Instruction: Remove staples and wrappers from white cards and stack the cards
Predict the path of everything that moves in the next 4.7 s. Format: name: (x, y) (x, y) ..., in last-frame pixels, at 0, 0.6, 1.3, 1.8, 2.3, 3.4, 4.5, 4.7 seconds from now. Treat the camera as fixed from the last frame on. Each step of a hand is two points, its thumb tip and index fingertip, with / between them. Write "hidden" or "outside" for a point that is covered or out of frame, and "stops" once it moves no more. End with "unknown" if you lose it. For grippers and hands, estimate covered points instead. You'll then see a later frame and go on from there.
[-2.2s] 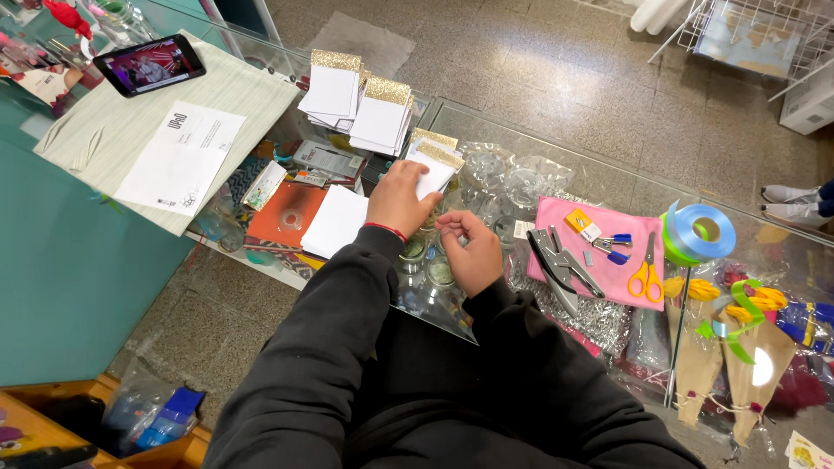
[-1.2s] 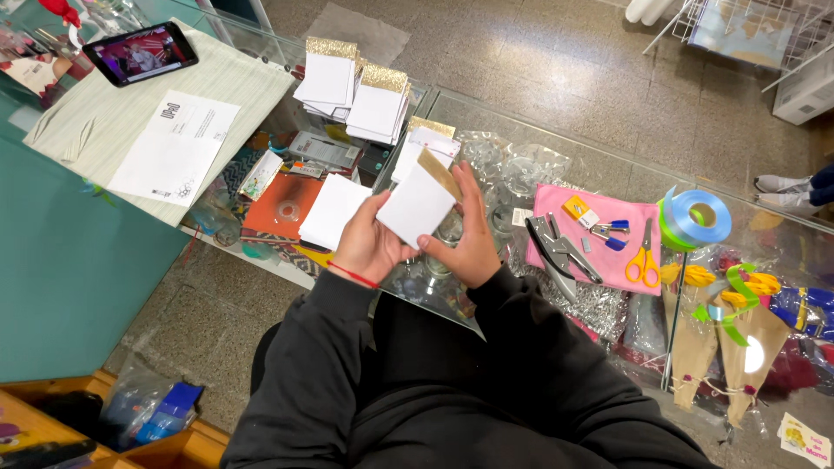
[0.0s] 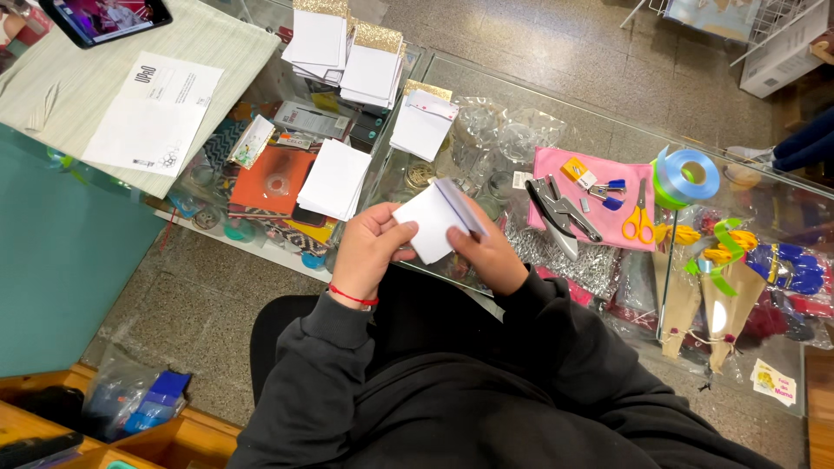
white card bundle: (433, 223) (431, 265) (447, 247) (454, 211) (435, 221) (448, 247) (458, 215) (455, 217)
left hand: (415, 222)/(417, 215) (432, 245)/(427, 262) (438, 246)/(426, 264) (422, 227)/(429, 220) (426, 221)/(431, 214) (442, 243)/(430, 263) (433, 223)/(429, 239) (428, 220)/(425, 240)
right hand: (444, 233)/(444, 190) (443, 239)/(453, 254) (447, 210)/(455, 220) (466, 214)/(461, 231) (438, 270)/(446, 182) (450, 221)/(453, 229) (444, 267)/(437, 231) (443, 256)/(447, 248)

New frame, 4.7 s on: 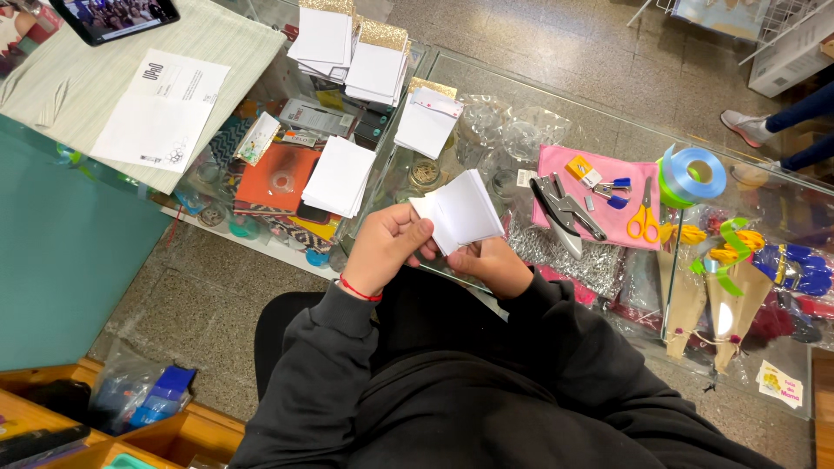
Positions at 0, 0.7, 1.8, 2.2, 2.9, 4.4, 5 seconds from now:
white card bundle: (459, 214) (463, 209) (449, 245) (453, 242) (462, 230) (448, 249) (440, 252)
gold glitter wrapper: hidden hidden hidden hidden (497, 200) (454, 207) (452, 213)
left hand: (432, 216)/(429, 237) (430, 218)/(430, 229) (444, 239)/(438, 252) (408, 195)/(419, 198) (324, 170)/(319, 144) (453, 232)/(451, 218) (446, 221)/(440, 233)
right hand: (447, 253)/(450, 245) (455, 250)/(450, 231) (456, 234)/(457, 238) (463, 223)/(450, 206) (491, 208)/(493, 181) (463, 219)/(463, 199) (455, 228)/(460, 211)

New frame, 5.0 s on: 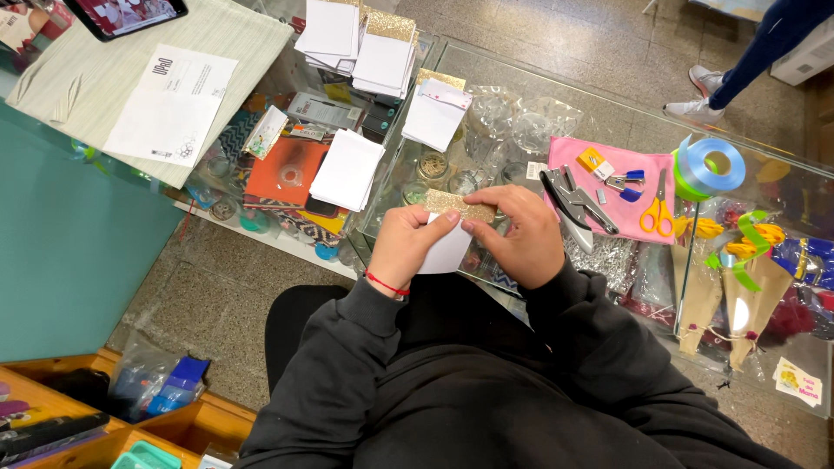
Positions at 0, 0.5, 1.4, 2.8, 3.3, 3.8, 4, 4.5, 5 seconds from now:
white card bundle: (447, 245) (445, 244) (452, 243) (450, 248) (449, 236) (445, 234) (430, 227) (421, 223) (434, 206)
gold glitter wrapper: (459, 206) (457, 207) (458, 204) (453, 210) (450, 212) (446, 206) (430, 189) (415, 184) (301, 138)
left hand: (452, 214)/(447, 226) (456, 214)/(453, 224) (461, 215)/(462, 225) (455, 222)/(450, 237) (459, 228)/(440, 246) (446, 216)/(429, 238) (426, 201)/(418, 221) (405, 195)/(402, 207) (290, 141)/(281, 142)
right hand: (462, 221)/(467, 203) (461, 222)/(464, 203) (464, 213)/(468, 212) (465, 221)/(471, 222) (462, 222)/(472, 225) (466, 215)/(476, 218) (471, 214)/(477, 217) (451, 220)/(448, 204) (462, 210)/(463, 211)

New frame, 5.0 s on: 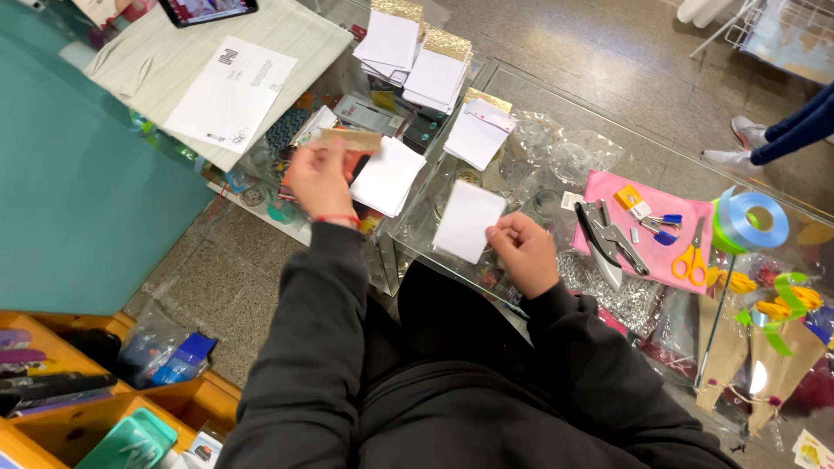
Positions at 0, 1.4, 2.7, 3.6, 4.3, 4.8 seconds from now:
white card bundle: (468, 221) (497, 222) (413, 170) stops
gold glitter wrapper: (352, 139) (323, 123) stops
white card bundle with floral wrapper: (478, 134) (478, 134) (478, 134) (478, 134) (484, 129) (502, 144)
left hand: (341, 141)/(332, 141) (322, 138)/(301, 126) (382, 168)/(367, 139) (428, 173)/(408, 136) (464, 153)/(469, 154) (455, 145)/(461, 139)
right hand: (495, 229)/(496, 230) (509, 227)/(513, 233) (543, 211)/(532, 206) (531, 214)/(524, 208) (525, 215)/(518, 209) (520, 223)/(549, 189)

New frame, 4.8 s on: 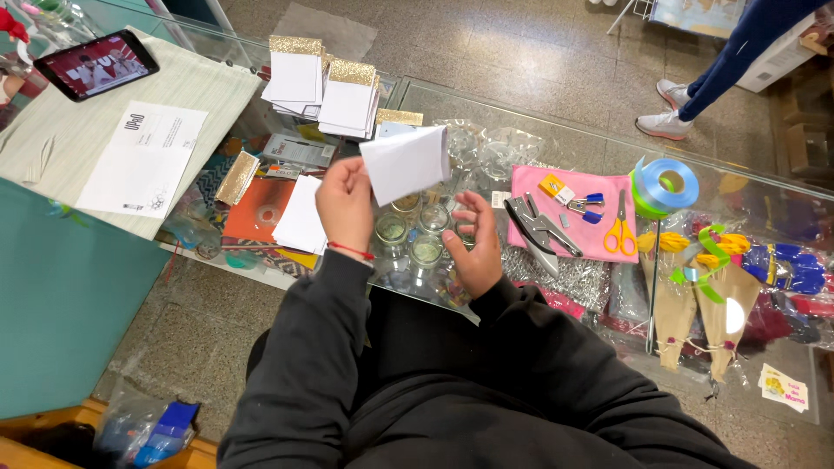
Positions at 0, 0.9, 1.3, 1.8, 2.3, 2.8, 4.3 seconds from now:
white card bundle with floral wrapper: (405, 163) (421, 221) (420, 230) (413, 276) (415, 268) (417, 261) (428, 258)
left hand: (364, 171)/(368, 164) (399, 222)/(405, 221) (395, 235)/(398, 234) (417, 251)/(420, 258) (416, 249)/(418, 259) (415, 249)/(417, 260) (382, 218)/(417, 246)
right hand: (444, 232)/(466, 194) (424, 265)/(444, 194) (431, 244)/(445, 192) (415, 254)/(408, 242) (424, 241)/(438, 258) (418, 232)/(424, 243) (450, 226)/(433, 218)

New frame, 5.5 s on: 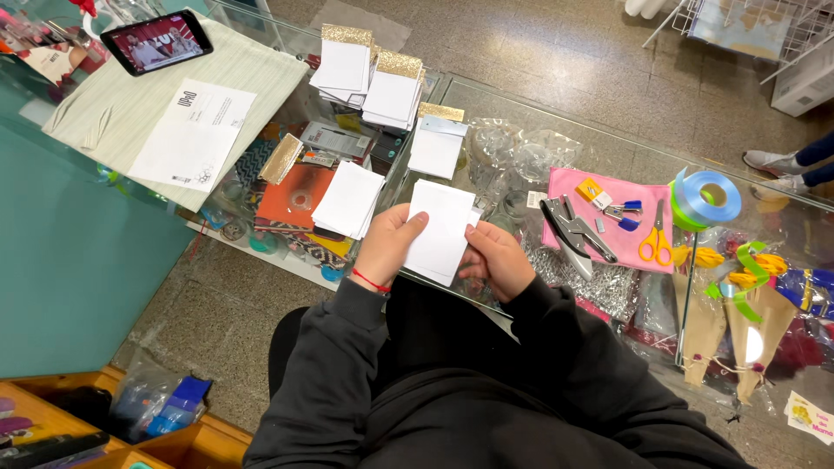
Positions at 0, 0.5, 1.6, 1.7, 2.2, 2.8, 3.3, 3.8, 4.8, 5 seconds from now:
white card bundle with floral wrapper: (440, 231) (467, 226) (461, 224) (461, 223) (465, 229) (466, 231) (472, 249) (483, 239) (477, 222) (472, 235)
left hand: (425, 213)/(432, 215) (349, 188)/(335, 190) (466, 219)/(454, 207) (465, 218)/(453, 207) (457, 215)/(454, 211) (460, 220)/(462, 211) (476, 247)/(480, 223) (467, 234)/(470, 218) (457, 218)/(456, 218) (459, 238)/(451, 234)
right hand: (466, 230)/(454, 233) (491, 221)/(479, 225) (449, 273)/(467, 226) (449, 269)/(465, 227) (471, 247)/(475, 226) (471, 237)/(478, 219) (479, 235)/(479, 210) (493, 222)/(488, 207) (465, 256)/(469, 217) (480, 244)/(483, 217)

